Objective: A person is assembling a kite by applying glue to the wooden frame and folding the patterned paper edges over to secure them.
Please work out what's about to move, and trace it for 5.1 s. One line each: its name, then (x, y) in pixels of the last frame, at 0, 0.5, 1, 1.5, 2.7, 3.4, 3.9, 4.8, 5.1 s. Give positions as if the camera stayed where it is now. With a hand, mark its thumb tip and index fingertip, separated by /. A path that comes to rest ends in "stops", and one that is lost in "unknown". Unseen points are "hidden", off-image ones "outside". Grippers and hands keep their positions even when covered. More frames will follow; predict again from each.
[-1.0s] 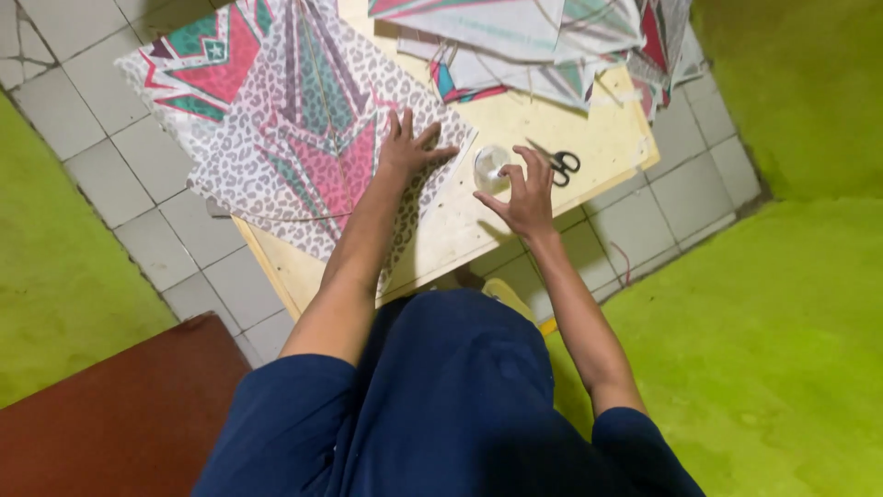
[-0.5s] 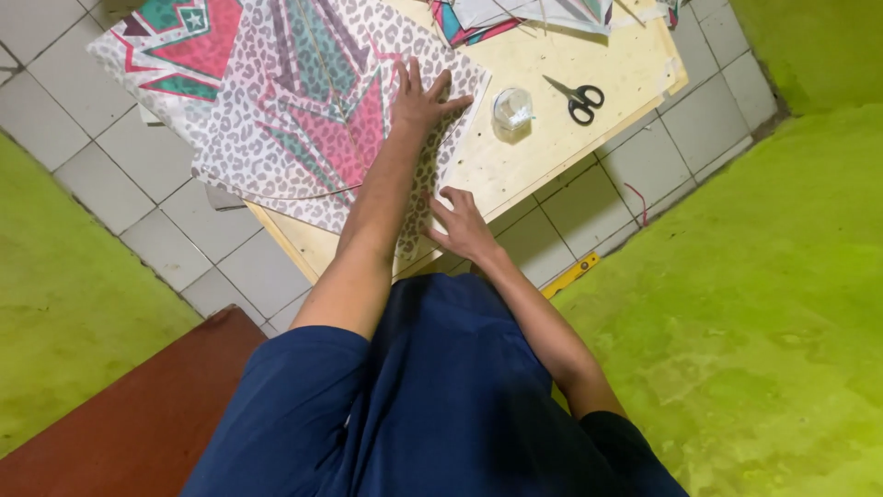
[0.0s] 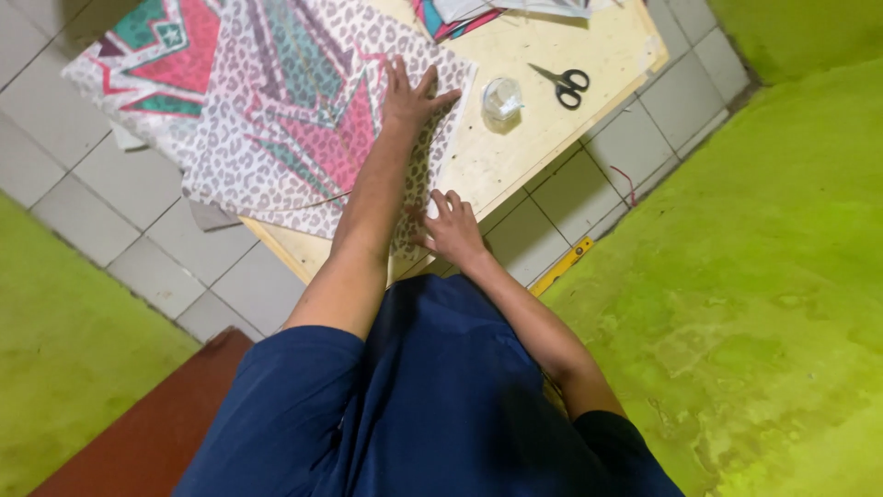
left hand: (408, 133)/(460, 90) (409, 130)/(460, 92) (403, 125)/(461, 92) (429, 120)/(460, 102) (402, 140)/(450, 103) (409, 134)/(457, 99) (412, 127)/(455, 99) (423, 131)/(454, 102) (429, 127)/(457, 99)
right hand: (410, 239)/(424, 218) (413, 245)/(412, 215) (408, 259)/(404, 228) (485, 157)/(490, 131) (498, 129)/(502, 110) (498, 129)/(497, 107) (493, 127)/(500, 104) (495, 146)/(511, 122) (454, 203)/(452, 160)

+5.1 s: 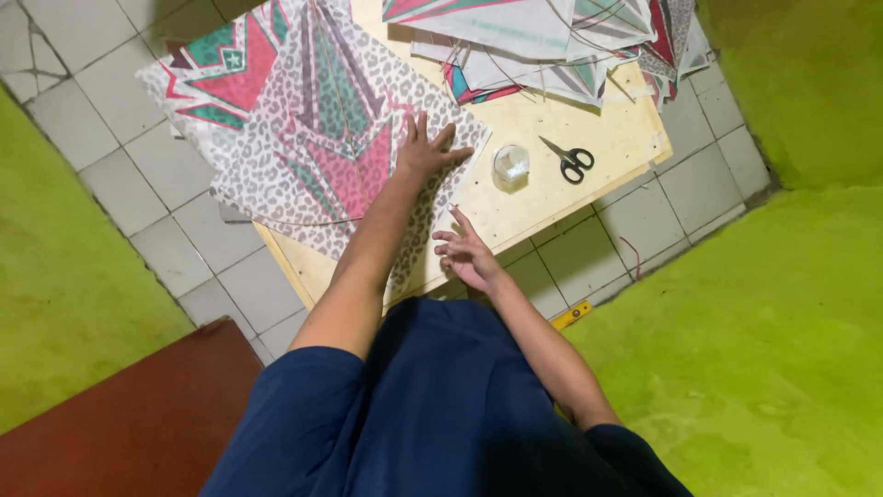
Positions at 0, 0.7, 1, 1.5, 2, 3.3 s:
left hand: (440, 172)/(470, 153) (418, 172)/(475, 147) (420, 173)/(475, 147) (420, 172)/(476, 148) (420, 182)/(476, 148) (433, 163)/(477, 148)
right hand: (446, 247)/(452, 207) (415, 253)/(419, 225) (410, 265)/(411, 238) (411, 256)/(420, 228) (420, 249)/(428, 229) (427, 238)/(434, 217)

